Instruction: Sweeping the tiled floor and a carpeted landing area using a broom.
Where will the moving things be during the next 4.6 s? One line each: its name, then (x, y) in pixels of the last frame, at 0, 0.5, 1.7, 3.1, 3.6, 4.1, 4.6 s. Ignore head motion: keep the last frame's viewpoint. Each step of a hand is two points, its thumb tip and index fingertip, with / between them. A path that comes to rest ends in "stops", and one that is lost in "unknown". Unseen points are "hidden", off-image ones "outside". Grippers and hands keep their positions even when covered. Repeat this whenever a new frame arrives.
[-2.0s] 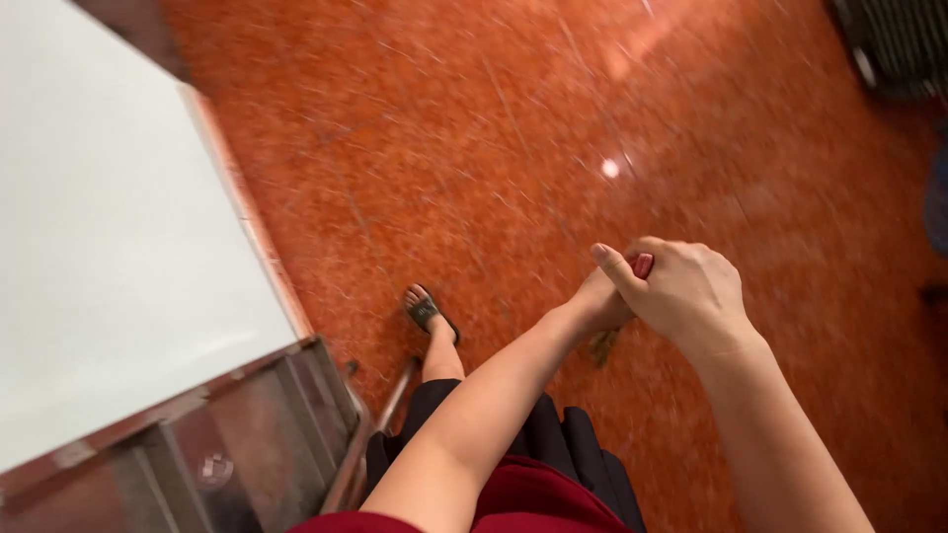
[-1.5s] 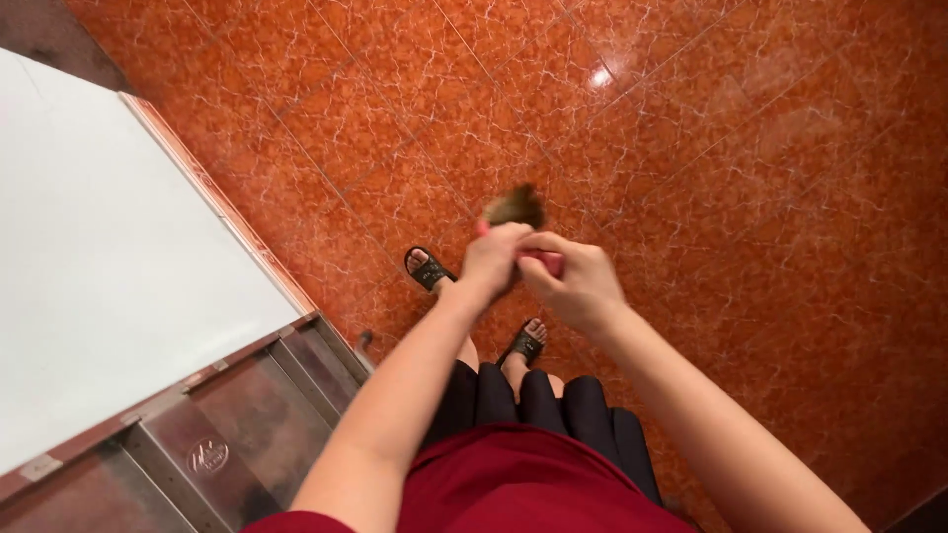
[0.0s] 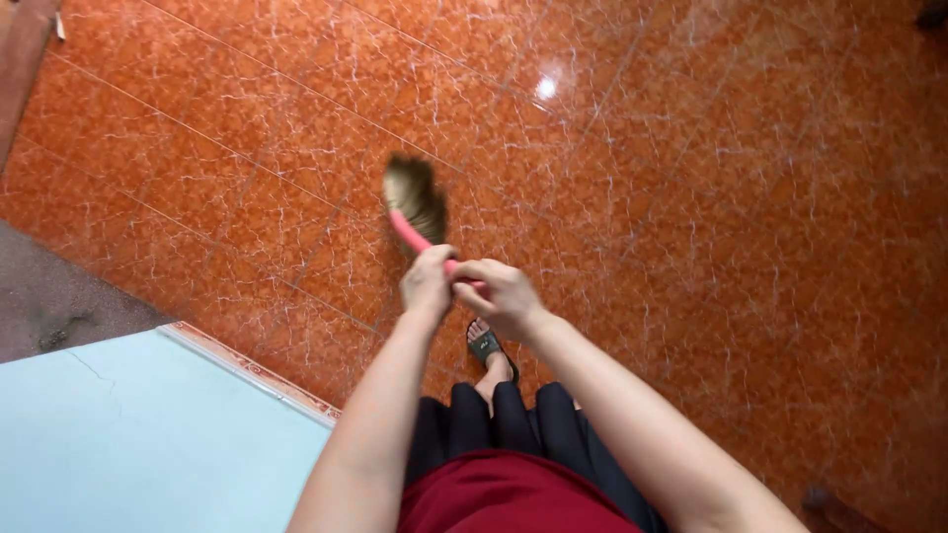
straw broom with red handle: (416, 241) (452, 118) outside outside outside outside outside
left hand: (441, 266)/(445, 259) (546, 136)/(540, 126) outside outside outside outside outside
right hand: (449, 286)/(444, 274) (541, 125)/(537, 117) outside outside outside outside outside

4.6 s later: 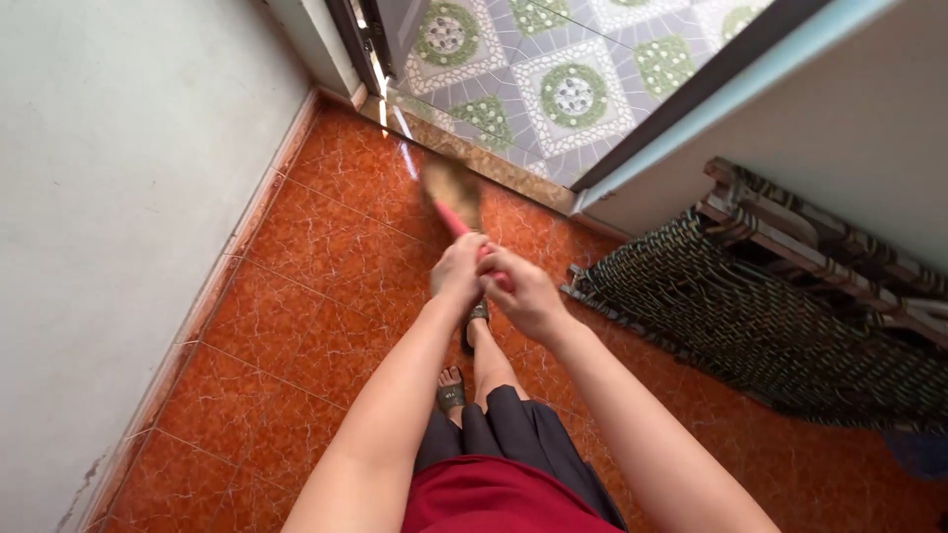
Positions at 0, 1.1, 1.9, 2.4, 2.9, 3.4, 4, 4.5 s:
straw broom with red handle: (455, 224) (215, 244) outside (54, 454) outside outside outside outside
left hand: (484, 255)/(481, 245) (284, 227)/(284, 231) (219, 462)/(217, 460) (108, 356)/(127, 358) (61, 456)/(76, 455) outside outside outside
right hand: (481, 279)/(480, 266) (274, 240)/(265, 237) (152, 504)/(154, 503) outside/(5, 408) outside outside outside outside

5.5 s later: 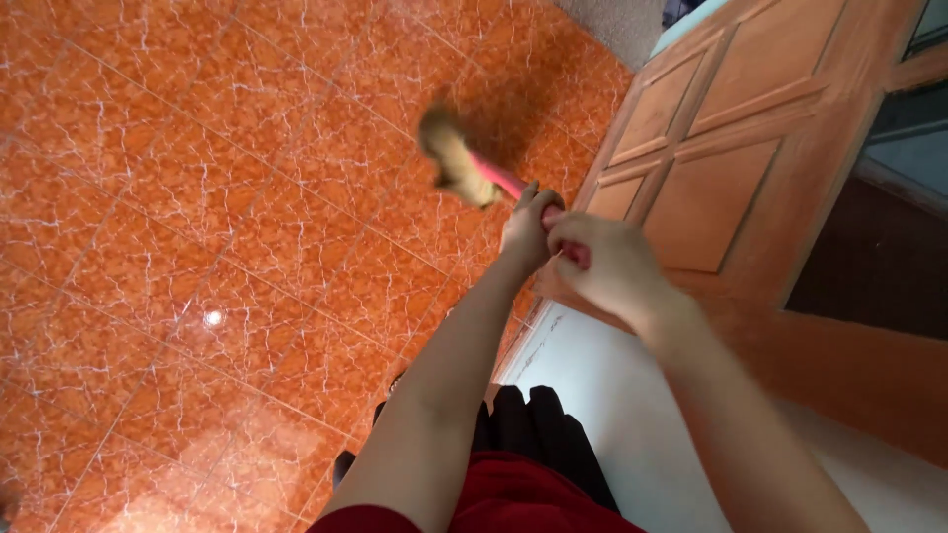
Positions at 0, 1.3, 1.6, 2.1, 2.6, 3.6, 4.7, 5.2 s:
straw broom with red handle: (505, 182) outside (72, 64) outside outside outside outside outside
left hand: (553, 234)/(550, 208) (354, 20)/(359, 12) (212, 92)/(197, 85) outside outside outside outside outside
right hand: (549, 266)/(543, 252) (270, 18)/outside (155, 43)/(141, 29) outside outside outside outside outside

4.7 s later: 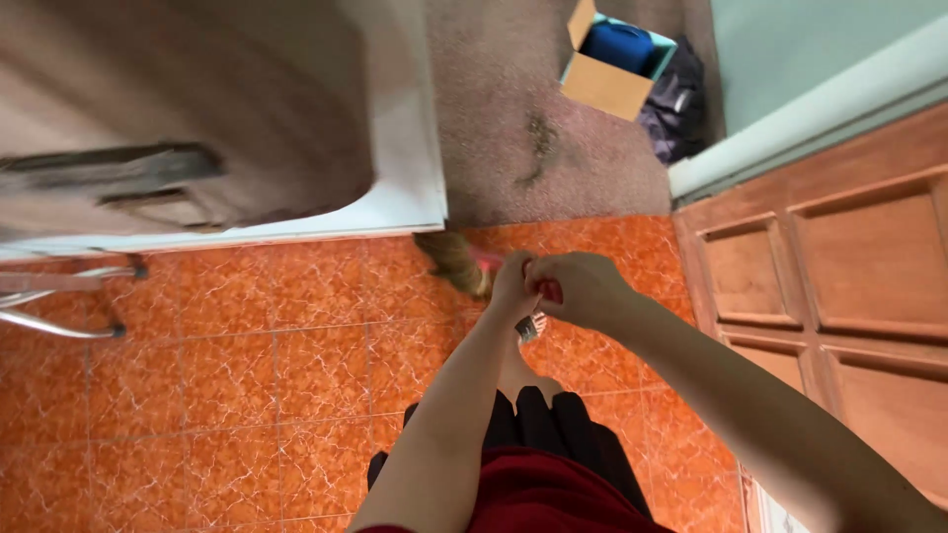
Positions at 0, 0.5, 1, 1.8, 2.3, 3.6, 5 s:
straw broom with red handle: (490, 262) (626, 163) (729, 358) (759, 315) (719, 216) (613, 102) outside
left hand: (540, 272)/(533, 258) (685, 212)/(668, 204) (713, 388)/(709, 391) (747, 383)/(748, 379) (683, 251)/(681, 249) (633, 175)/(626, 173) outside
right hand: (542, 302)/(534, 285) (718, 203)/(716, 185) (720, 348)/(733, 348) (783, 360)/(793, 352) (688, 252)/(700, 241) (648, 164)/(649, 158) outside

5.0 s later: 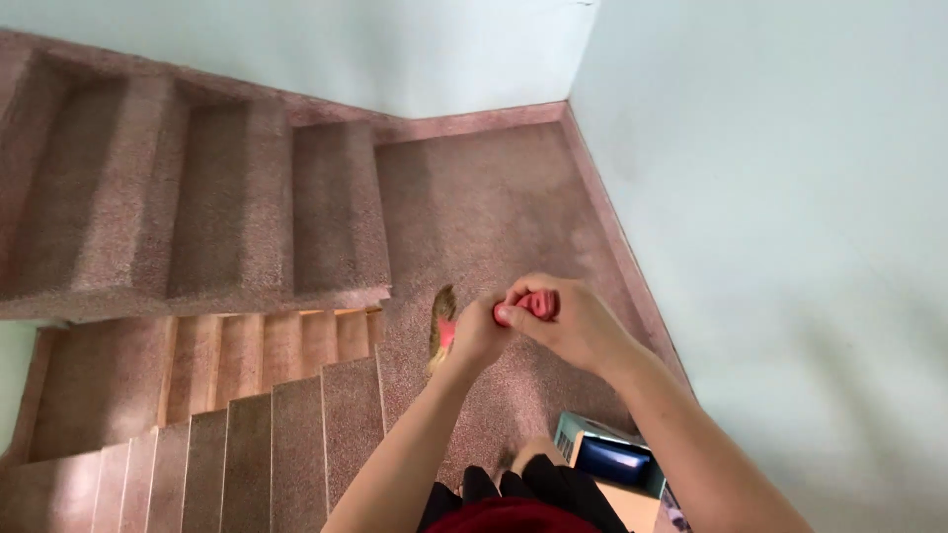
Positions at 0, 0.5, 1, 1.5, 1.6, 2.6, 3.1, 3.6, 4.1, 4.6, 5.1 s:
straw broom with red handle: (450, 330) (531, 158) (626, 172) (570, 362) (556, 382) (527, 399) (598, 382) (598, 439) (581, 502) (595, 497) outside
open cardboard box with blue item inside: (610, 465) (610, 465) (610, 465) (610, 465) (610, 465) (613, 382) (633, 305) (647, 306) stops
purple-grey garment: (674, 512) (674, 512) (674, 512) (674, 512) (674, 512) (674, 512) (674, 512) (674, 512) (674, 512) (670, 458) (714, 462)
left hand: (524, 314)/(520, 294) (545, 191)/(531, 179) (594, 226)/(604, 222) (546, 361)/(555, 362) (534, 378)/(547, 381) (577, 352)/(575, 355) (588, 308)/(585, 310) (568, 359)/(563, 363) (658, 438)/(665, 441) (645, 437)/(640, 432) (736, 442)/(734, 436)
right hand: (506, 310)/(514, 300) (542, 103)/(548, 110) (713, 103)/(745, 65) (567, 358)/(575, 365) (554, 370)/(560, 379) (521, 398)/(530, 404) (581, 385)/(596, 397) (567, 430)/(581, 454) (566, 481)/(562, 495) (569, 479)/(575, 507) outside

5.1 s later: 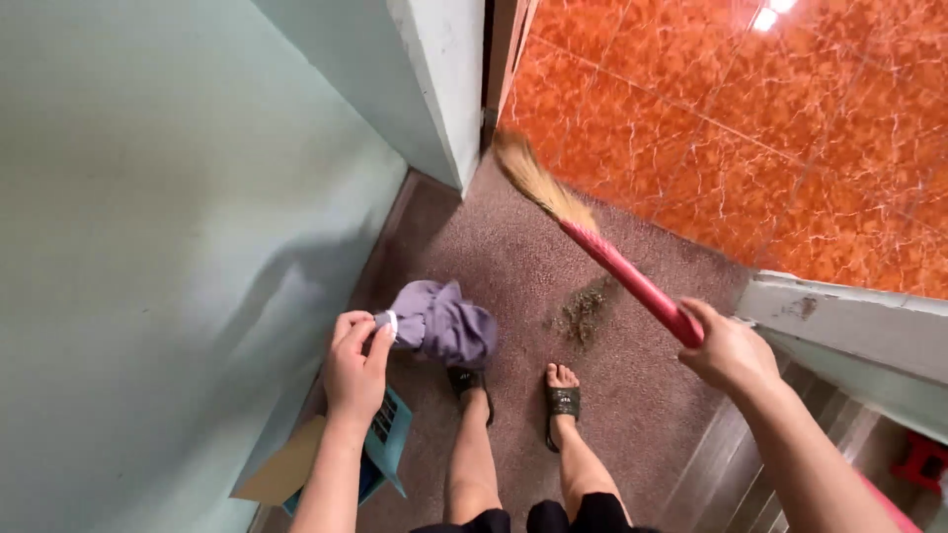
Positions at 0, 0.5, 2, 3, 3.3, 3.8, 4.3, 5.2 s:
straw broom with red handle: (630, 277) (600, 247) (562, 314) (565, 333) (519, 288) (525, 278) (523, 294) (593, 323)
purple-grey garment: (437, 323) (420, 332) (398, 400) (415, 393) (405, 390) (397, 397) (410, 399) (382, 398)
left hand: (386, 318)/(379, 319) (380, 417)/(375, 417) (382, 451)/(379, 447) (390, 444)/(389, 441) (385, 451)/(381, 447) (378, 457)/(374, 452) (390, 463)/(388, 459) (321, 479)/(332, 484)
right hand: (676, 334)/(680, 279) (618, 283)/(616, 274) (593, 311)/(579, 298) (599, 324)/(583, 310) (528, 302)/(519, 293) (529, 288)/(528, 281) (522, 314)/(522, 305) (613, 352)/(616, 344)

